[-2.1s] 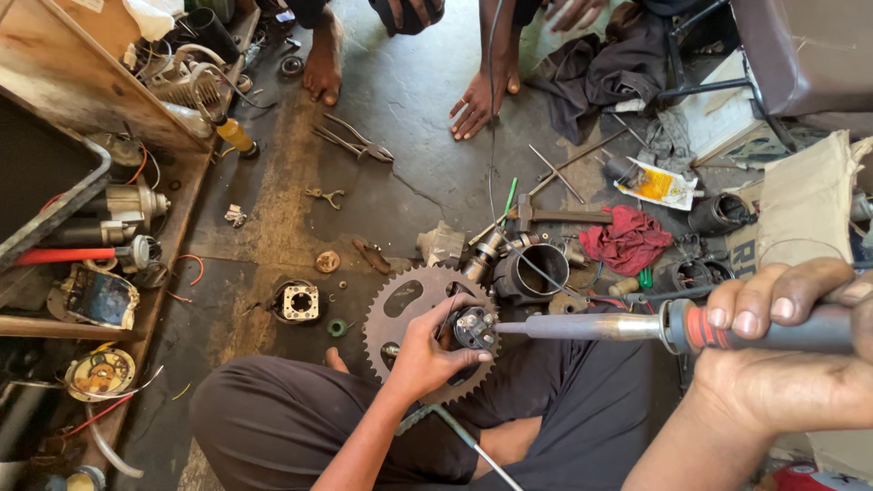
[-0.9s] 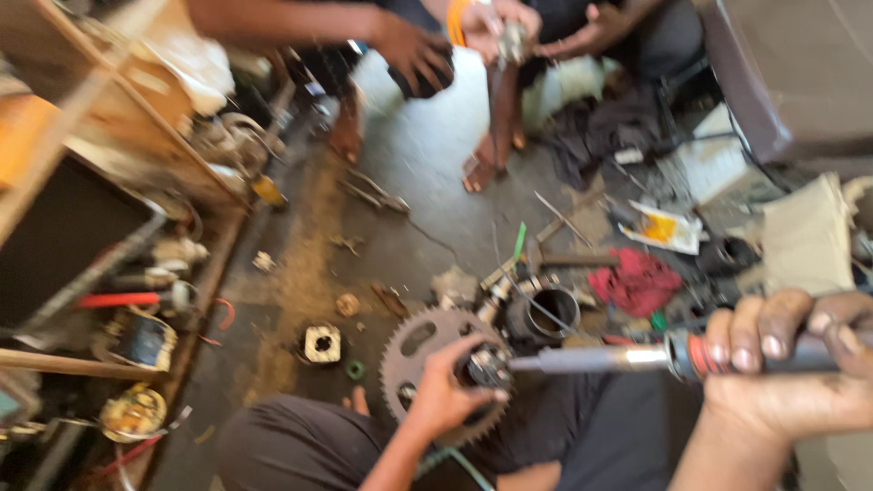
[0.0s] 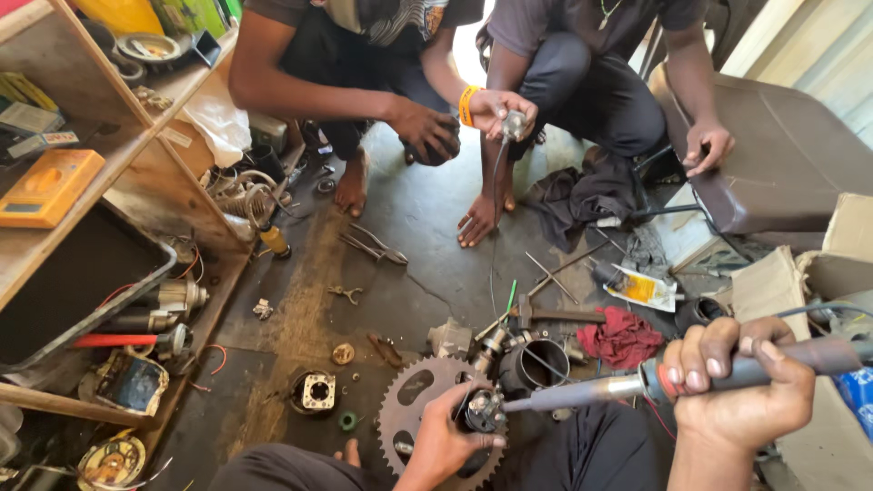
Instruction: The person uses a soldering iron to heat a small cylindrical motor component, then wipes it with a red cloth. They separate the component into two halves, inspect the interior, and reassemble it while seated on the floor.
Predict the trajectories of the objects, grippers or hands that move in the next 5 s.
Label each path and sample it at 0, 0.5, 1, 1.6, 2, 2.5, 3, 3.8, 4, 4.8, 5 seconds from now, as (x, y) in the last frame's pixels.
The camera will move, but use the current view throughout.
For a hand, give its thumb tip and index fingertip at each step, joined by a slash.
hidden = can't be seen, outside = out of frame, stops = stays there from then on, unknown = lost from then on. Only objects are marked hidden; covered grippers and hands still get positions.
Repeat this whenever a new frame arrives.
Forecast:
soldering iron with grey and red handle: (652, 382) (665, 393) (653, 388) (642, 375) (661, 390) (675, 400) (670, 404) (674, 398) (671, 396) (660, 410) (656, 404)
small black cylindrical motor component: (480, 412) (487, 413) (477, 400) (484, 394) (485, 394) (486, 389) (480, 392) (493, 403) (491, 400) (487, 407) (485, 405)
left hand: (503, 446)/(488, 389) (508, 447)/(495, 393) (463, 432)/(429, 382) (505, 423)/(478, 372) (510, 414)/(490, 370) (514, 405)/(497, 371) (519, 412)/(495, 380) (518, 391)/(514, 367) (519, 393)/(507, 368) (504, 431)/(497, 386) (508, 428)/(497, 384)
right hand: (777, 347)/(748, 360) (793, 361)/(765, 378) (779, 361)/(751, 372) (757, 350)/(733, 369) (787, 379)/(753, 389) (800, 403)/(765, 402) (815, 408)/(782, 401) (819, 377)/(800, 382) (813, 381)/(795, 392) (805, 409)/(773, 415) (806, 400)/(770, 410)

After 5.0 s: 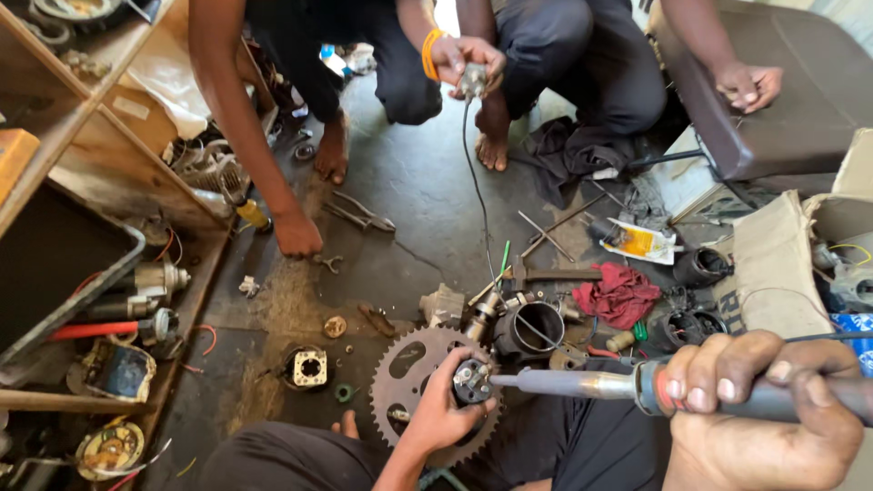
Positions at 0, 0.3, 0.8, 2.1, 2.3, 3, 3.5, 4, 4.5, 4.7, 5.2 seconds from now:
soldering iron with grey and red handle: (649, 387) (651, 383) (652, 364) (651, 356) (647, 360) (659, 362) (661, 364) (655, 372) (685, 375) (657, 372) (581, 373)
small black cylindrical motor component: (472, 382) (470, 378) (470, 381) (466, 379) (466, 382) (473, 383) (473, 378) (474, 379) (470, 386) (449, 389) (401, 393)
left hand: (497, 404)/(484, 360) (497, 400)/(480, 355) (497, 405)/(481, 356) (494, 404)/(475, 359) (493, 407)/(474, 358) (491, 409)/(481, 361) (501, 404)/(483, 357) (503, 394)/(484, 362) (489, 397)/(479, 366) (468, 402)/(457, 367) (418, 409)/(406, 376)
right hand: (820, 384)/(777, 392) (834, 392)/(777, 394) (832, 348)/(768, 360) (818, 345)/(754, 345) (824, 348)/(758, 351) (829, 356)/(762, 356) (839, 371)/(764, 365) (815, 364)/(756, 387) (845, 370)/(783, 382) (837, 366)/(778, 375) (731, 361)/(690, 363)

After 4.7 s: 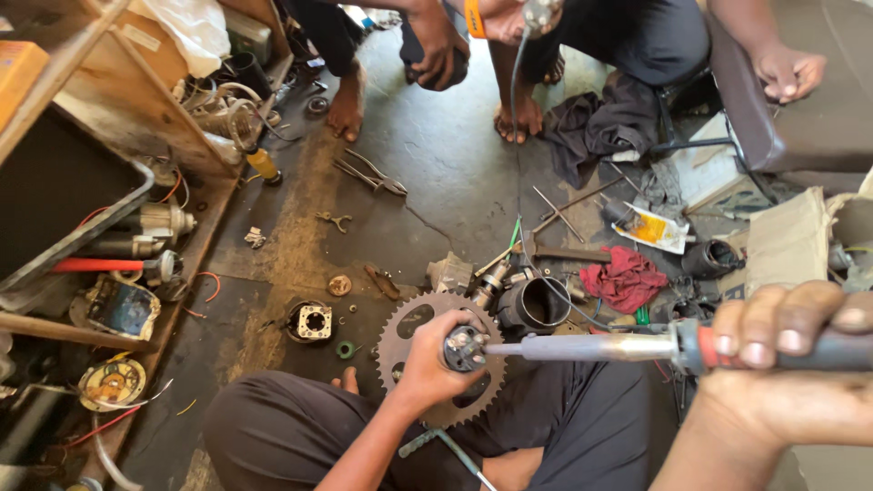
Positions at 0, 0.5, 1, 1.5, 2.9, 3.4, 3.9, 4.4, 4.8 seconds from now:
soldering iron with grey and red handle: (686, 346) (610, 340) (671, 342) (667, 347) (723, 380) (652, 385) (652, 397) (627, 369) (614, 365)
small black cylindrical motor component: (464, 349) (416, 349) (398, 339) (397, 348) (414, 356) (414, 366) (418, 370) (422, 375) (418, 368)
left hand: (482, 364)/(474, 328) (432, 366)/(422, 333) (410, 367)/(390, 316) (412, 372)/(394, 325) (442, 379)/(415, 327) (441, 385)/(414, 339) (434, 386)/(412, 346) (436, 389)/(420, 348) (435, 381)/(413, 341)
right hand: outside/(817, 357) (777, 337)/(731, 337) (855, 386)/(785, 360) (849, 397)/(778, 368) (858, 417)/(798, 394) (796, 411)/(758, 404) (785, 414)/(765, 418) (764, 400)/(735, 398) (783, 376)/(734, 373)

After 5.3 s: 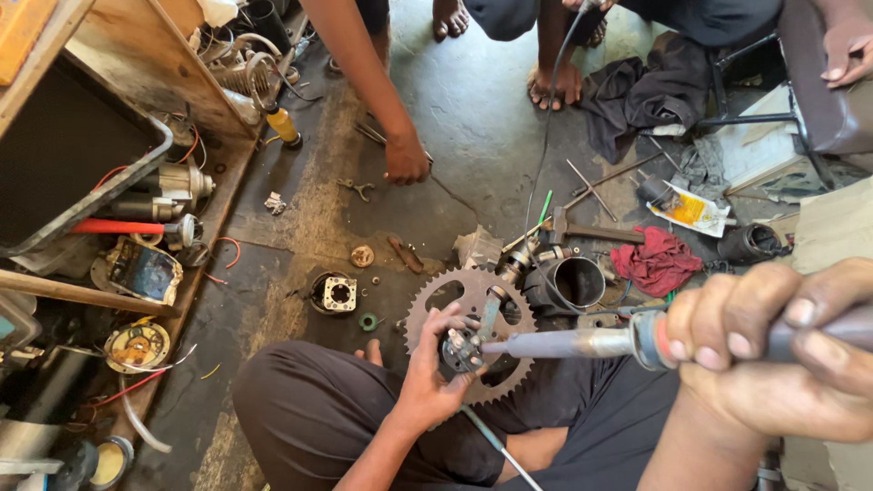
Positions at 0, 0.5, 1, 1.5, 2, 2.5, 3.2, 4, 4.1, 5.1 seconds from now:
soldering iron with grey and red handle: (649, 340) (645, 344) (649, 358) (649, 360) (650, 359) (648, 364) (658, 356) (658, 347) (655, 343) (627, 321)
right hand: (836, 351)/(801, 336) (804, 332)/(779, 337) (845, 392)/(788, 371) (844, 384)/(787, 376) (867, 420)/(782, 374) (843, 415)/(754, 386) (864, 398)/(787, 369) (827, 345)/(792, 347) (827, 343)/(790, 343) (792, 305)/(764, 284)

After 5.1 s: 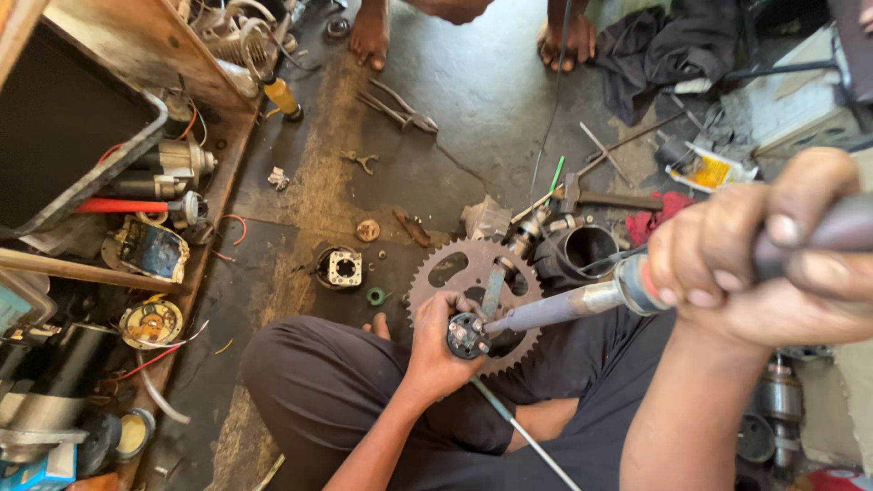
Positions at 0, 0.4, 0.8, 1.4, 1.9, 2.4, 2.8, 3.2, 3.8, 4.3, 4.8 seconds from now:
soldering iron with grey and red handle: (636, 286) (669, 316) (692, 353) (658, 369) (647, 339) (672, 324) (676, 336) (655, 333) (671, 334) (664, 344) (649, 338)
left hand: (480, 342)/(462, 311) (476, 350)/(458, 316) (478, 352)/(459, 321) (476, 353)/(457, 320) (476, 354)/(457, 319) (475, 351)/(455, 319) (478, 349)/(457, 318) (476, 351)/(462, 319) (488, 354)/(460, 309) (494, 363)/(464, 317) (492, 367)/(472, 316)
right hand: (830, 263)/(796, 241) outside/(833, 288) outside outside/(872, 375) (867, 351)/(829, 306) outside/(830, 297) outside/(843, 321) (860, 363)/(835, 310) (858, 325)/(837, 325) (864, 362)/(845, 332) (850, 372)/(832, 320)

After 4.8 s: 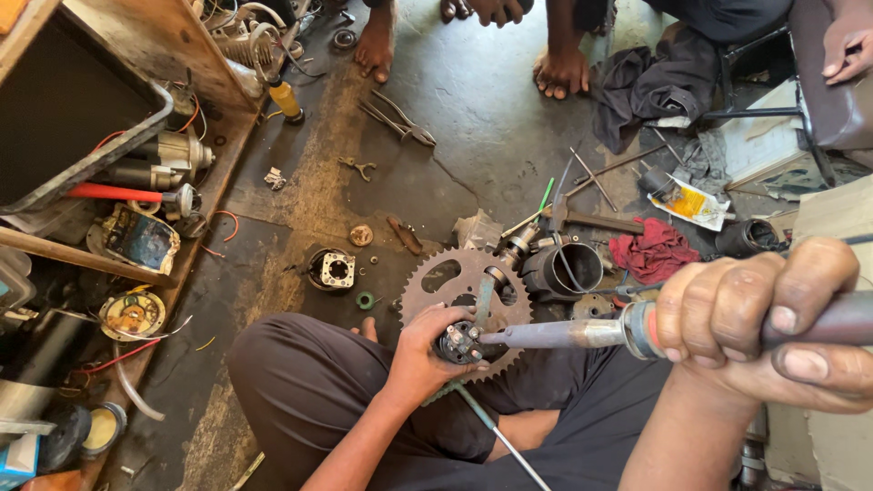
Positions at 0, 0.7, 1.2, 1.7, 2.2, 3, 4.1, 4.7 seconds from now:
soldering iron with grey and red handle: (640, 330) (647, 327) (672, 335) (667, 343) (666, 351) (635, 333) (664, 323) (662, 340)
small black cylindrical motor component: (458, 342) (461, 341) (460, 340) (462, 340) (457, 341) (427, 334) (445, 346) (445, 350)
left hand: (484, 367)/(467, 317) (488, 367)/(472, 316) (489, 365)/(474, 315) (484, 365)/(471, 312) (482, 370)/(467, 319) (463, 350)/(439, 311) (471, 350)/(453, 323) (476, 354)/(458, 326)
right hand: (810, 358)/(796, 314) (820, 342)/(801, 306) (828, 318)/(801, 326) (847, 346)/(818, 337) (841, 341)/(819, 344) (814, 321)/(790, 325) (818, 297)/(787, 312) (846, 335)/(800, 338)

